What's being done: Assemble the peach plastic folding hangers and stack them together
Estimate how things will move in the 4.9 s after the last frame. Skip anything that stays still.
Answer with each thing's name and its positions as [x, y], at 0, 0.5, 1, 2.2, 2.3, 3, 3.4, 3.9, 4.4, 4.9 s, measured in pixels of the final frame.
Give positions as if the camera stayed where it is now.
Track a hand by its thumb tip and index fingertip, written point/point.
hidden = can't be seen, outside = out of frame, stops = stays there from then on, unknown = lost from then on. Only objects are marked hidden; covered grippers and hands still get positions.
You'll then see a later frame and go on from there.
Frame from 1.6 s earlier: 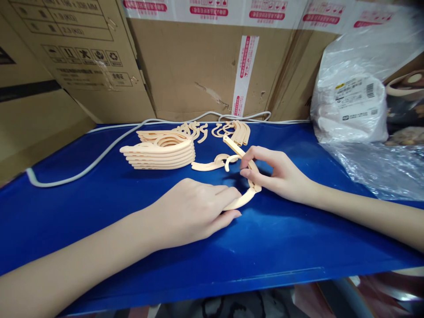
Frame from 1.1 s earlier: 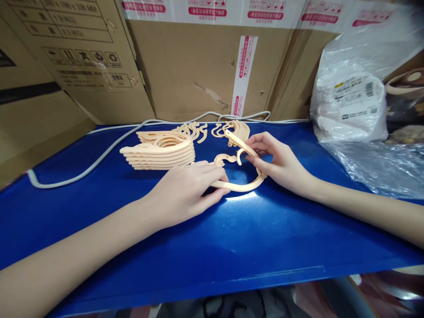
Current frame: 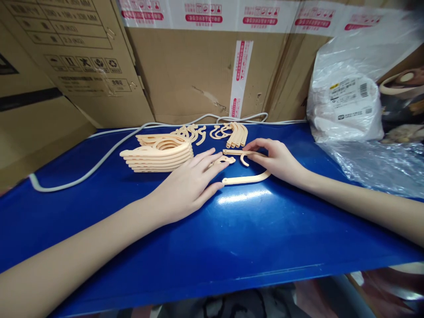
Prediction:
peach folding hanger body: [255, 170] [255, 171] [244, 172] [251, 163] [251, 163] [249, 164] [248, 165] [247, 166] [240, 173] [242, 173]
peach plastic hanger hook: [217, 163] [223, 161] [219, 170] [213, 163] [213, 167] [217, 179] [215, 184] [216, 186] [213, 189] [214, 190]
left hand: [223, 184]/[230, 164] [224, 183]/[225, 173] [214, 180]/[220, 173] [211, 171]/[204, 184] [212, 173]/[202, 187] [215, 180]/[209, 190] [223, 193]/[210, 190] [221, 191]/[205, 190] [219, 192]/[201, 193] [221, 191]/[200, 195]
right hand: [248, 154]/[243, 153] [248, 155]/[244, 155] [236, 189]/[237, 180] [236, 186]/[231, 177] [236, 186]/[230, 177] [237, 188]/[229, 178] [235, 190]/[227, 179] [236, 190]/[227, 181] [234, 193]/[225, 188] [235, 193]/[225, 188]

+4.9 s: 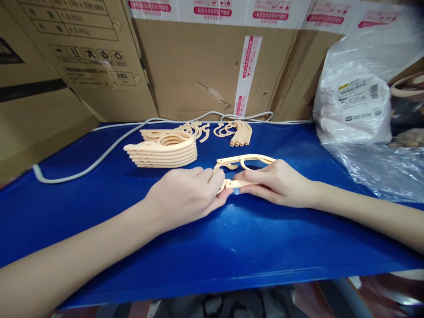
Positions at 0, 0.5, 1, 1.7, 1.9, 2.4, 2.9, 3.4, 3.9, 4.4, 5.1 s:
peach plastic hanger hook: [222, 186] [220, 188] [219, 190] [221, 188] [219, 187] [210, 180] [198, 170] [185, 160] [200, 170] [214, 178] [227, 183]
left hand: [228, 188]/[207, 191] [226, 188]/[208, 190] [224, 188]/[207, 193] [227, 188]/[214, 185] [226, 186]/[214, 188] [220, 181]/[209, 182] [221, 178]/[218, 174] [214, 197]/[214, 202] [221, 191]/[223, 198] [234, 207]/[213, 180] [229, 203]/[224, 189]
right hand: [243, 190]/[232, 185] [243, 191]/[231, 182] [242, 191]/[231, 182] [243, 189]/[230, 182] [243, 188]/[234, 177] [252, 152]/[249, 161] [253, 153]/[247, 165] [250, 155]/[243, 162] [250, 152]/[243, 159] [249, 156]/[242, 157] [247, 158]/[241, 156]

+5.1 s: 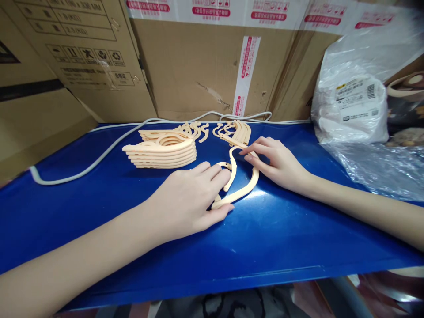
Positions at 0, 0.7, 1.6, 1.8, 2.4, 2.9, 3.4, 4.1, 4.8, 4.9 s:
peach folding hanger body: [253, 175] [251, 176] [249, 185] [249, 189] [258, 207] [262, 208] [264, 208] [244, 206] [214, 196] [209, 193]
peach plastic hanger hook: [227, 184] hidden [237, 189] hidden hidden hidden hidden [227, 185] [214, 173] [213, 173]
peach plastic hanger hook: [223, 164] [223, 164] [223, 164] [223, 164] [217, 168] [218, 167] [218, 168] [263, 147] [246, 163] [246, 167]
left hand: [229, 203]/[224, 189] [228, 202]/[225, 199] [227, 197]/[227, 199] [227, 203]/[227, 207] [236, 229]/[244, 231] [238, 225]/[248, 225] [240, 224]/[254, 216] [217, 202]/[231, 203] [207, 180]/[225, 167] [198, 178]/[225, 164]
right hand: [247, 158]/[240, 156] [245, 160]/[240, 157] [248, 175]/[240, 175] [246, 174]/[237, 169] [239, 171]/[231, 164] [239, 171]/[231, 168] [238, 170]/[232, 169] [272, 124]/[270, 127] [238, 170]/[231, 162] [238, 173]/[230, 166]

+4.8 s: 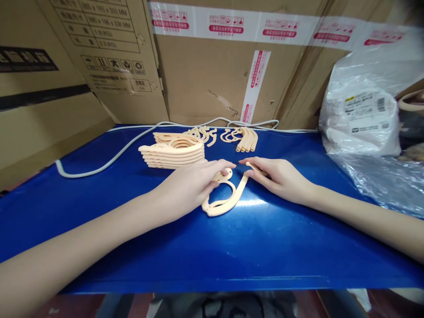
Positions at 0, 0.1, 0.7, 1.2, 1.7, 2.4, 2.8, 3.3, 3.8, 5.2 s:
peach folding hanger body: [224, 196] [219, 193] [220, 191] [218, 190] [218, 186] [233, 185] [235, 184] [235, 181] [237, 181] [239, 180]
peach plastic hanger hook: [255, 168] [255, 172] [256, 181] [262, 187] [256, 181] [254, 161] [254, 166] [254, 176] stops
left hand: [219, 181]/[235, 170] [210, 179]/[235, 168] [219, 178]/[237, 172] [210, 177]/[234, 177] [211, 176]/[229, 179] [239, 197]/[244, 182] [235, 189]/[238, 185] [237, 185]/[239, 185] [237, 186]/[235, 190] [239, 186]/[237, 191]
right hand: [247, 174]/[240, 166] [247, 177]/[239, 170] [244, 189]/[244, 184] [246, 198]/[241, 180] [246, 188]/[242, 177] [255, 165]/[248, 161] [252, 168]/[248, 167] [250, 180]/[247, 178] [249, 184]/[246, 181] [250, 183]/[244, 176]

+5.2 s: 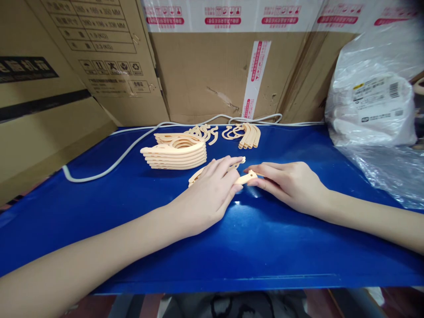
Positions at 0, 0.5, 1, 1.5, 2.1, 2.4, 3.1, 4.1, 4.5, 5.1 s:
peach folding hanger body: [241, 179] [242, 180] [242, 180] [242, 181] [243, 182] [243, 183] [231, 197] [231, 192] [231, 196] [230, 189]
peach plastic hanger hook: [258, 176] [260, 176] [262, 176] [265, 180] [264, 183] [269, 185] [275, 198] [251, 183] [255, 195] [245, 186]
left hand: [242, 185]/[240, 191] [242, 184]/[241, 190] [240, 186]/[240, 188] [241, 186]/[242, 188] [240, 187]/[241, 185] [240, 189]/[240, 188] [233, 184]/[240, 177] [234, 175]/[238, 169] [232, 177]/[237, 169] [234, 184]/[238, 174]
right hand: [254, 182]/[247, 174] [253, 183]/[244, 169] [255, 181]/[243, 174] [253, 183]/[243, 170] [253, 185]/[247, 176] [251, 186]/[246, 175] [260, 224]/[253, 193] [253, 202]/[250, 182] [254, 211]/[245, 198] [251, 196]/[244, 192]

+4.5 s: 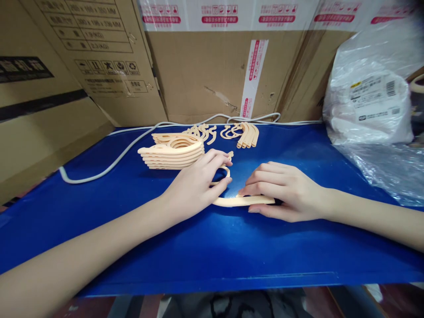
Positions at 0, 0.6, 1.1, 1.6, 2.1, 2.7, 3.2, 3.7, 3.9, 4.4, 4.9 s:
peach folding hanger body: [229, 196] [227, 189] [227, 188] [238, 195] [259, 200] [251, 181] [244, 168] [243, 170] [243, 163] [183, 132] [178, 139]
peach plastic hanger hook: hidden [232, 167] [233, 168] [228, 180] [232, 195] [226, 185] [225, 179] [224, 180] [220, 175] [164, 137] [161, 144]
peach plastic hanger hook: [252, 195] [242, 186] [242, 183] [248, 182] [245, 181] [233, 168] hidden hidden hidden hidden hidden
left hand: [229, 177]/[234, 169] [231, 184]/[235, 174] [231, 173]/[236, 172] [218, 177]/[237, 173] [243, 221]/[248, 166] [235, 197]/[240, 158] [234, 188]/[233, 150] [232, 187]/[236, 154] [228, 182]/[232, 145] [174, 136]/[175, 118] [163, 144]/[173, 128]
right hand: [251, 211]/[242, 198] [249, 196]/[242, 191] [249, 191]/[241, 186] [255, 172]/[247, 170] [257, 171]/[243, 165] [259, 158]/[257, 173] [257, 160]/[256, 171] [256, 166]/[254, 175] [271, 141]/[260, 169] [250, 183]/[237, 168] [249, 184]/[235, 169]

